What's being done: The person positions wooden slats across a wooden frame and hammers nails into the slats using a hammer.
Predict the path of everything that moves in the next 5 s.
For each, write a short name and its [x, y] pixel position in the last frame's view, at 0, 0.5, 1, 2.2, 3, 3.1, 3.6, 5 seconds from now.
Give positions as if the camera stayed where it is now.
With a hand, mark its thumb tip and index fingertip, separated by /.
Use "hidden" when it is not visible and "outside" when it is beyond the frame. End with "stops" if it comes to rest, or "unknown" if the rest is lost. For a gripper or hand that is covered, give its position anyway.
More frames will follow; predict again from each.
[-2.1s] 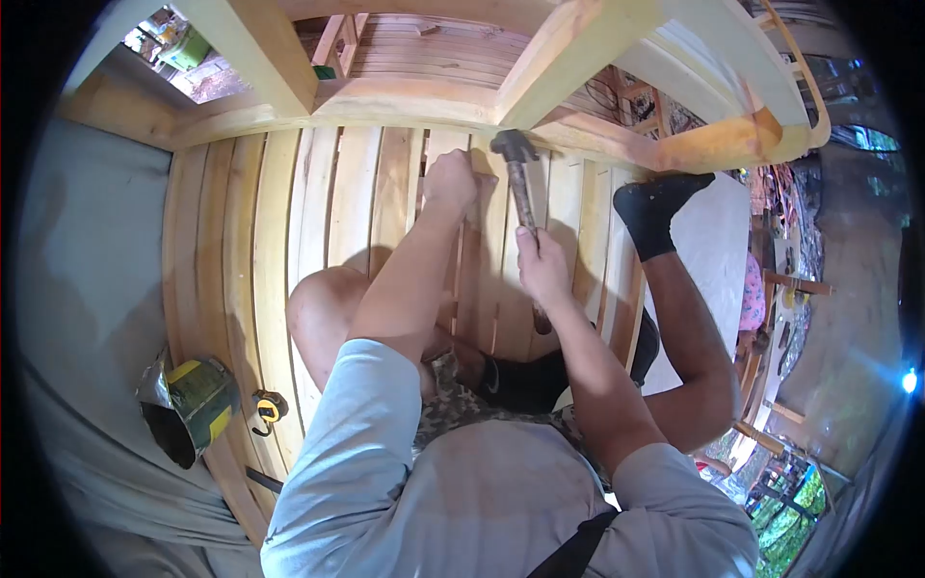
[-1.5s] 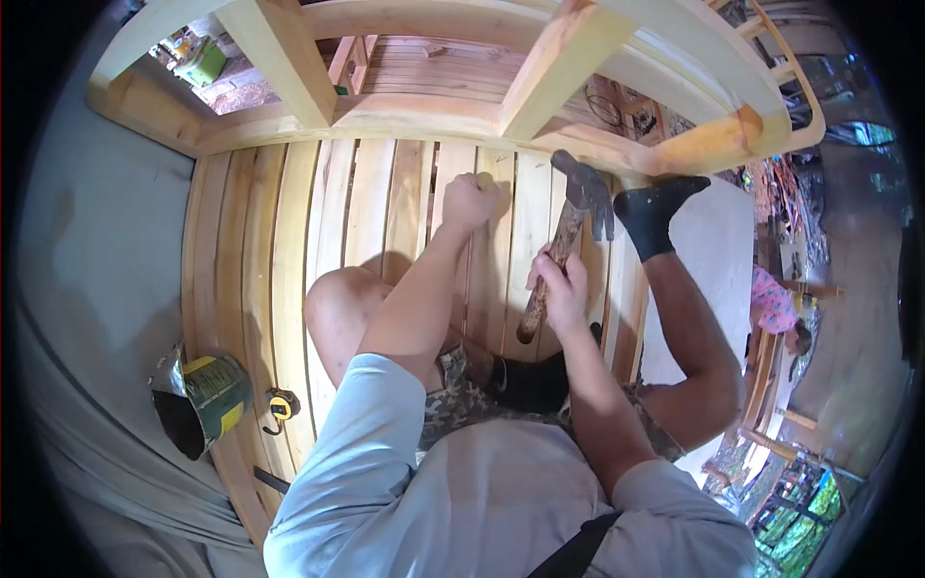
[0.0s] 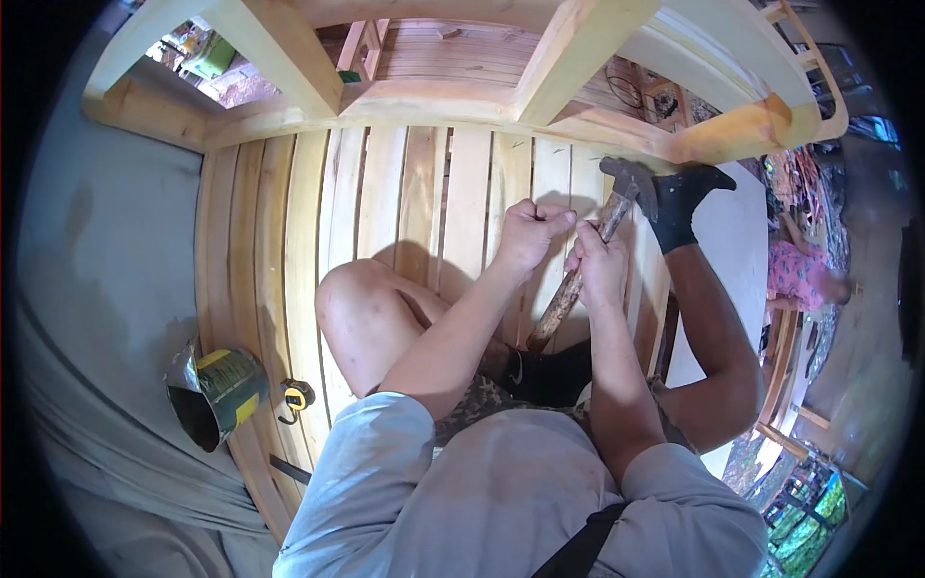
claw hammer with wooden handle: [608, 228] [555, 237] [557, 211] [517, 164] [512, 163] [506, 171] [478, 171] [511, 174]
small nail: [574, 220] [469, 134] [469, 135] [470, 139] [471, 142] hidden hidden [475, 139]
left hand: [571, 211]/[555, 216] [468, 136]/[465, 131] [465, 141]/[464, 136] [474, 142]/[473, 141] [476, 143]/[470, 149] [474, 144]/[469, 149] [460, 187]/[446, 179] [479, 185]/[446, 183]
right hand: [581, 222]/[581, 227] [541, 284]/[545, 278] [547, 257]/[550, 266] [518, 210]/[521, 228] [512, 210]/[519, 221] [512, 206]/[519, 217] [500, 218]/[515, 225] [519, 204]/[519, 217]

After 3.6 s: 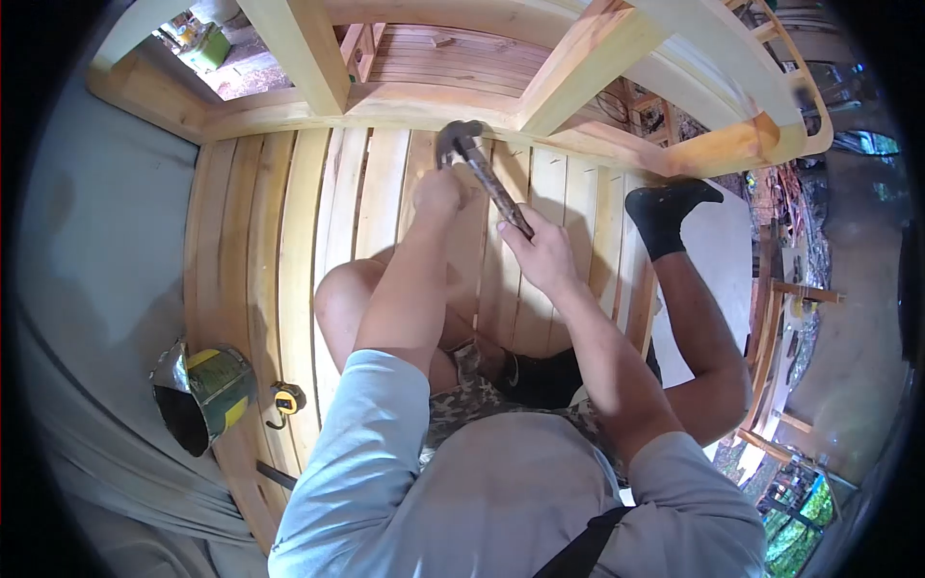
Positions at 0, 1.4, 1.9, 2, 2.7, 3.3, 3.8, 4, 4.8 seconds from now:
claw hammer with wooden handle: [484, 176] [513, 181] [523, 182] [507, 187] [559, 198] [628, 275] [509, 253] [508, 223] [495, 182]
handful of small nails: hidden hidden hidden hidden hidden [516, 255] [451, 258] [462, 236] hidden
left hand: [460, 192]/[445, 184] [479, 191]/[446, 188] [491, 203]/[461, 194] [489, 203]/[459, 195] [507, 209]/[475, 202] [519, 243]/[532, 239] [441, 251]/[434, 245] [461, 226]/[467, 220] [460, 187]/[450, 187]
right hand: [505, 223]/[517, 231] [520, 211]/[518, 224] [518, 223]/[513, 237] [513, 216]/[512, 236] [553, 232]/[548, 246] [591, 276]/[585, 279] [467, 265]/[469, 277] [474, 236]/[473, 250] [464, 192]/[468, 195]

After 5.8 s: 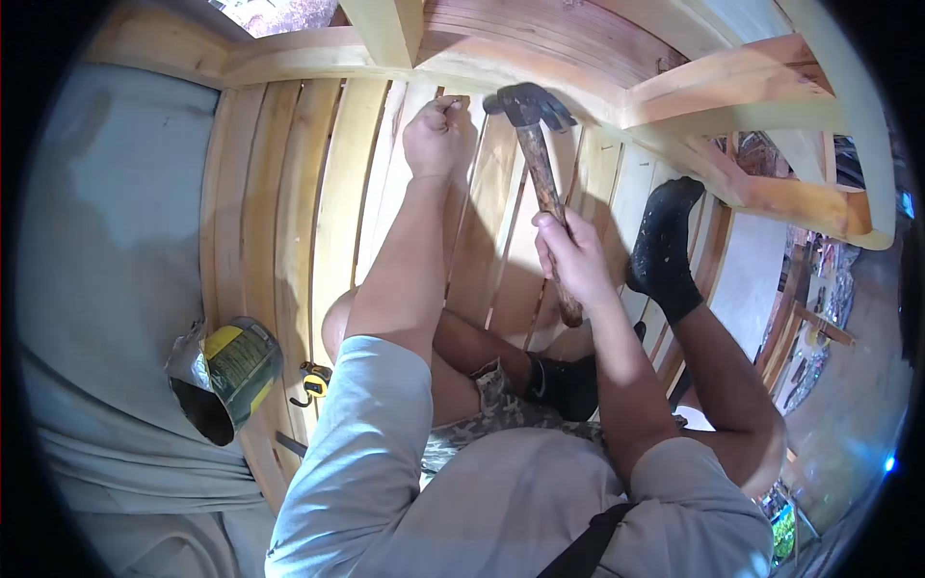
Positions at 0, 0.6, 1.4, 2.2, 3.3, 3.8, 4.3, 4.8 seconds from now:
claw hammer with wooden handle: [539, 166] [508, 150] [508, 150] [520, 161] [498, 154] [497, 201] [511, 199] [617, 220]
left hand: [454, 106]/[454, 103] [465, 108]/[459, 108] [464, 106]/[462, 105] [457, 109]/[451, 106] [449, 165]/[439, 176] [456, 173]/[441, 181] [460, 167]/[450, 177] [550, 163]/[558, 152]
right hand: [538, 222]/[534, 232] [517, 188]/[522, 212] [518, 189]/[522, 212] [527, 204]/[518, 225] [497, 175]/[491, 194] [513, 171]/[489, 184] [505, 195]/[489, 214] [571, 209]/[575, 210]

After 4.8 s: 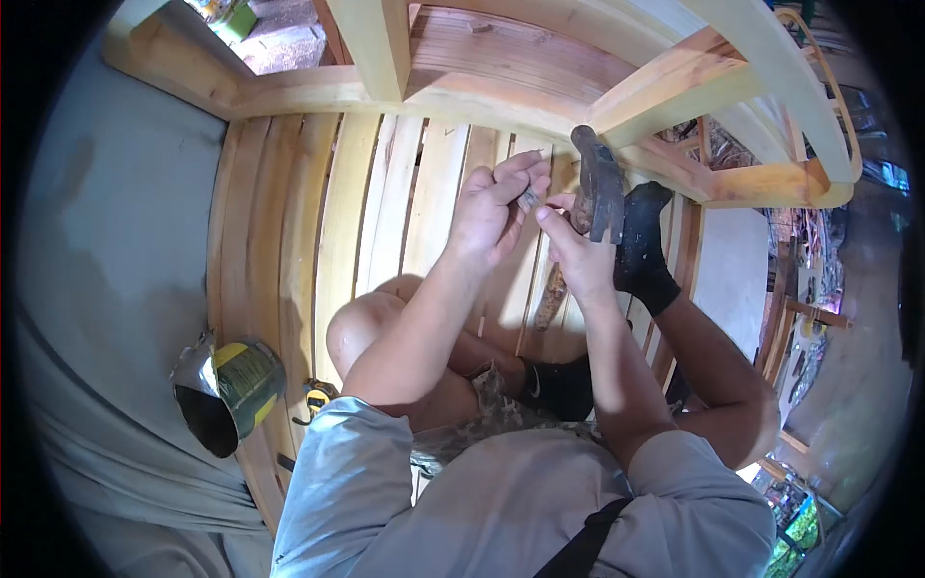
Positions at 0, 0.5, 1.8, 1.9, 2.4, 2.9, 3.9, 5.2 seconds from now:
claw hammer with wooden handle: [584, 214] [584, 215] [511, 197] [506, 195] [455, 157] [447, 155] [439, 148] [557, 211]
handful of small nails: [528, 199] hidden hidden hidden hidden hidden hidden [502, 219]
left hand: [522, 171]/[528, 162] [532, 206]/[525, 202] [394, 125]/[392, 124] [394, 127]/[392, 126] [398, 129]/[398, 127] [399, 128]/[397, 126] [399, 130]/[399, 131] [496, 204]/[498, 196]
right hand: [543, 208]/[547, 210] [553, 208]/[556, 215] [506, 257]/[509, 257] [503, 261]/[507, 258] [471, 205]/[478, 219] [460, 194]/[473, 211] [453, 195]/[466, 207] [515, 221]/[515, 221]

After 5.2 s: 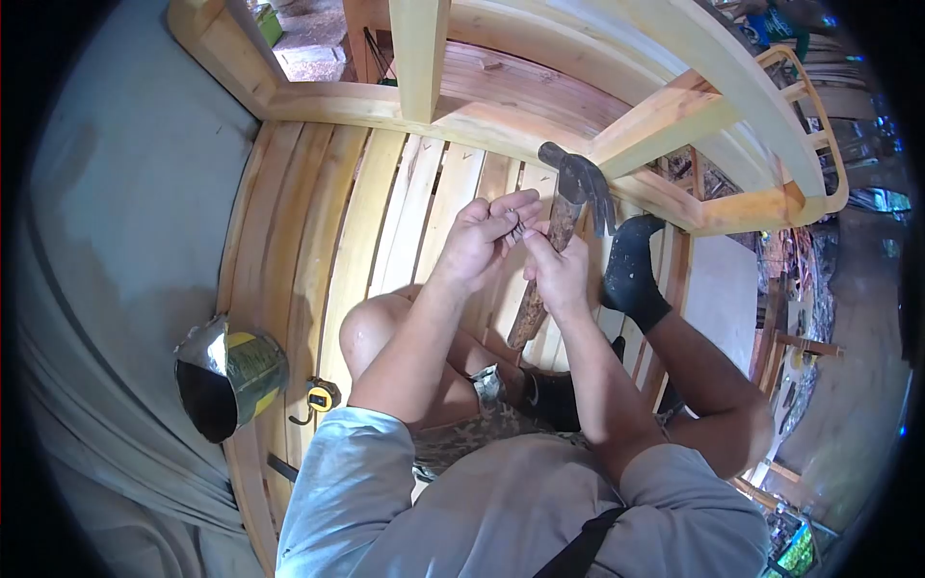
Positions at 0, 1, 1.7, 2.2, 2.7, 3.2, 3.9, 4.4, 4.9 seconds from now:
claw hammer with wooden handle: [562, 224] [543, 204] [496, 260] [486, 234] [424, 153] [418, 148] [418, 146] [423, 148] [424, 164]
small nail: hidden [367, 134] [382, 133] [380, 136] [380, 134] [380, 136] stops
left hand: [512, 214]/[514, 207] [367, 132]/[366, 131] [379, 138]/[375, 135] [381, 142]/[376, 138] [380, 140]/[380, 136] [384, 142]/[382, 139] stops
right hand: [526, 230]/[526, 232] [532, 233]/[530, 215] [513, 301]/[524, 294] [505, 281]/[513, 276] [444, 189]/[464, 205] [436, 188]/[455, 206] [436, 191]/[453, 207] [440, 192]/[455, 211] [448, 201]/[464, 215]

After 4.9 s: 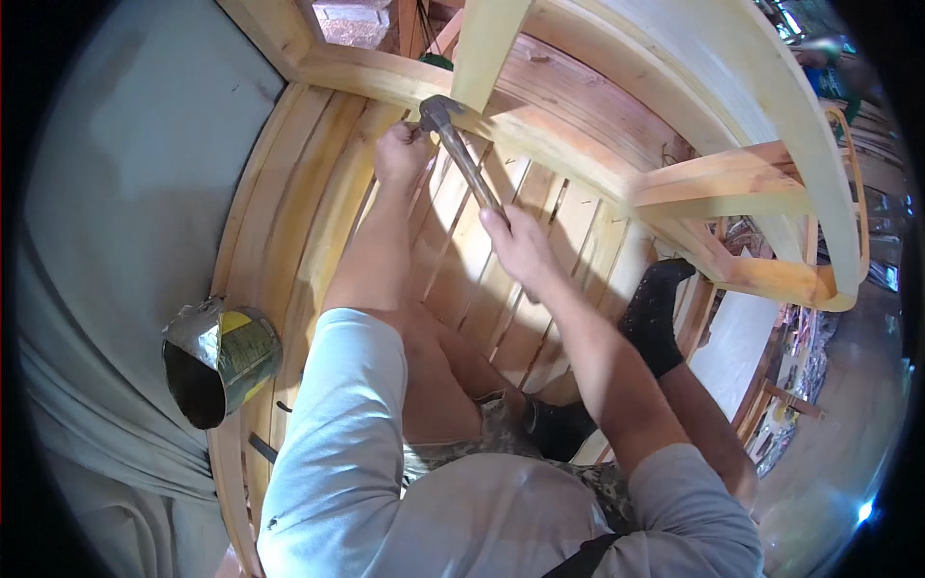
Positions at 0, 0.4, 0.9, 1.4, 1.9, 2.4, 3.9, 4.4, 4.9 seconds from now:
claw hammer with wooden handle: [465, 166] [560, 292] [575, 328] [584, 362] [541, 294] [492, 295] [512, 313] [523, 338] [518, 310]
left hand: [424, 130]/[418, 130] [443, 175]/[459, 168] [528, 317]/[499, 332] [341, 386]/[349, 397] [310, 436]/[316, 445] [313, 444]/[317, 449] [390, 402]/[386, 402] [481, 332]/[472, 319] [385, 142]/[384, 147]
right hand: [485, 214]/[499, 231] [529, 302]/[534, 298] [534, 322]/[540, 318] [544, 360]/[548, 352] [519, 312]/[528, 318] [496, 322]/[505, 314] [483, 296]/[480, 288] [496, 319]/[496, 322] [496, 273]/[488, 282]

